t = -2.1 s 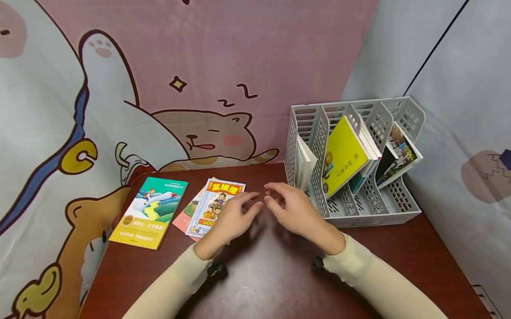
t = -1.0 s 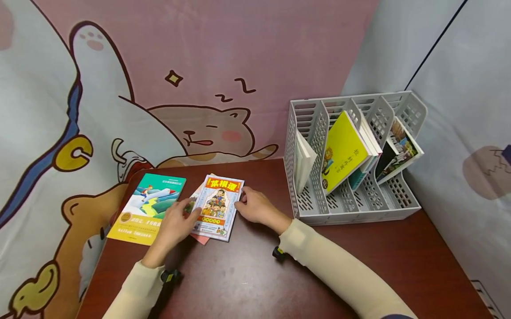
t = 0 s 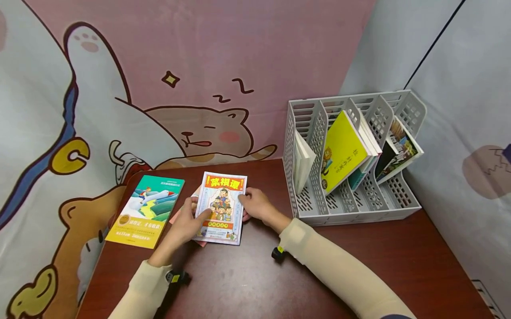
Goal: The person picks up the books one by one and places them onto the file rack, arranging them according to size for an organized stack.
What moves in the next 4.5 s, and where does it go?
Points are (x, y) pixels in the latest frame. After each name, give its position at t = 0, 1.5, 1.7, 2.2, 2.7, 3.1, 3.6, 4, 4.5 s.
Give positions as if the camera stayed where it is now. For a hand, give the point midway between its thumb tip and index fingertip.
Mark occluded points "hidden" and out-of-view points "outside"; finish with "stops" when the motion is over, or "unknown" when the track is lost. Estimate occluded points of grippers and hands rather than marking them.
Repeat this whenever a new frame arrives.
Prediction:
white cartoon book with red and yellow title: (220, 207) (249, 212) (252, 212) (249, 199) (251, 191) (255, 199) (258, 199) (262, 198) (277, 194)
left hand: (206, 206) (241, 205) (247, 208) (240, 195) (241, 190) (245, 195) (248, 196) (252, 197) (258, 197)
right hand: (240, 197) (260, 181) (264, 181) (274, 157) (272, 161) (269, 162) (270, 170) (273, 169) (285, 163)

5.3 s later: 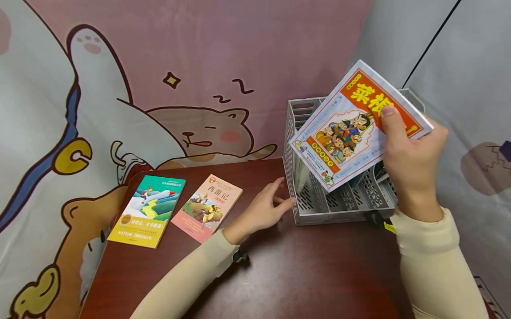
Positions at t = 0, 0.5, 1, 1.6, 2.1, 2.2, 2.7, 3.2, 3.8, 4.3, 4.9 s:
white cartoon book with red and yellow title: (357, 127) (380, 110) (366, 108) (334, 124) (315, 135) (313, 138) (303, 146) (301, 156) stops
left hand: (293, 188) (299, 194) (300, 195) (300, 195) (300, 195) (300, 195) (300, 195) (300, 195) (300, 195) (296, 190) (273, 184)
right hand: (388, 104) (413, 89) (391, 91) (352, 110) (328, 131) (324, 132) (309, 141) (295, 149) (302, 176) (303, 180) (272, 182)

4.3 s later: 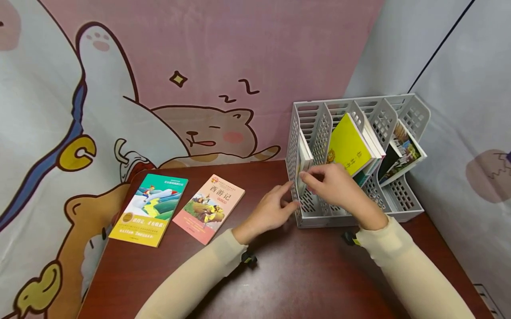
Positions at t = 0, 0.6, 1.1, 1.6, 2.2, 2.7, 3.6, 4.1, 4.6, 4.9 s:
pink Journey to the West book: (209, 207) (209, 207) (209, 207) (209, 207) (209, 207) (210, 208) (214, 206) (220, 203) (230, 185) (234, 185)
left hand: (299, 191) (277, 185) (244, 194) (208, 202) (195, 204) (195, 207) (195, 204) (199, 196) (200, 186) (211, 185)
right hand: (307, 182) (276, 183) (250, 196) (241, 196) (236, 189) (235, 189) (235, 185) (238, 183) (257, 168) (266, 169)

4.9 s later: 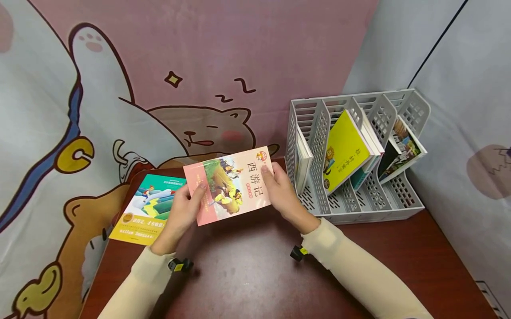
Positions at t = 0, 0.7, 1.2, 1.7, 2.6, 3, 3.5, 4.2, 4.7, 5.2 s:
pink Journey to the West book: (231, 185) (251, 192) (252, 194) (259, 209) (267, 194) (268, 196) (270, 197) (275, 200) (286, 200) (347, 166)
left hand: (209, 185) (232, 189) (234, 190) (243, 206) (255, 200) (257, 202) (258, 199) (271, 209) (275, 213) (279, 207)
right hand: (263, 169) (280, 172) (282, 171) (270, 176) (287, 154) (279, 161) (280, 162) (284, 166) (296, 166) (367, 134)

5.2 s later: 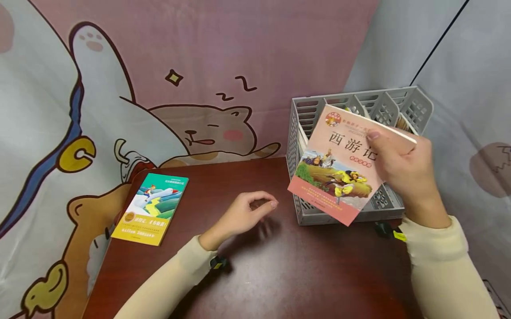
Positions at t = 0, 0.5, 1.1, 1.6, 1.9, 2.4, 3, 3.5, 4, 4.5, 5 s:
pink Journey to the West book: (349, 164) (382, 144) (383, 126) (379, 123) (383, 115) (370, 118) (345, 126) (367, 114) (383, 107) (342, 126) (326, 134)
left hand: (280, 205) (301, 201) (309, 206) stops
right hand: (369, 132) (416, 112) (416, 105) (409, 100) (420, 92) (400, 95) (370, 107) (395, 91) (417, 81) (364, 106) (343, 118)

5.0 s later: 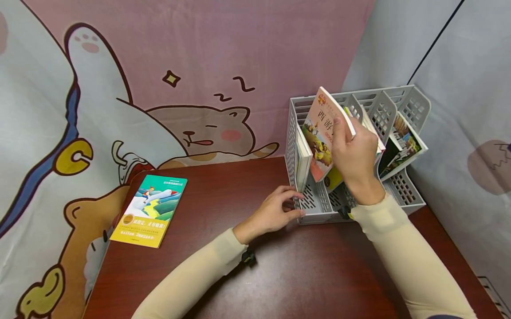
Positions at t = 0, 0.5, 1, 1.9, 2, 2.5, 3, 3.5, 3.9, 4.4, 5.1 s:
pink Journey to the West book: (325, 134) (315, 141) (307, 149) (313, 158) stops
left hand: (308, 206) (307, 206) (307, 206) (307, 207) (307, 206) (294, 200) (241, 196) (176, 203) (139, 212) (124, 222) (118, 229)
right hand: (341, 118) (322, 123) (306, 134) (319, 144) (323, 147) (315, 166) (257, 202) (216, 204) (200, 193) (188, 186) (183, 186)

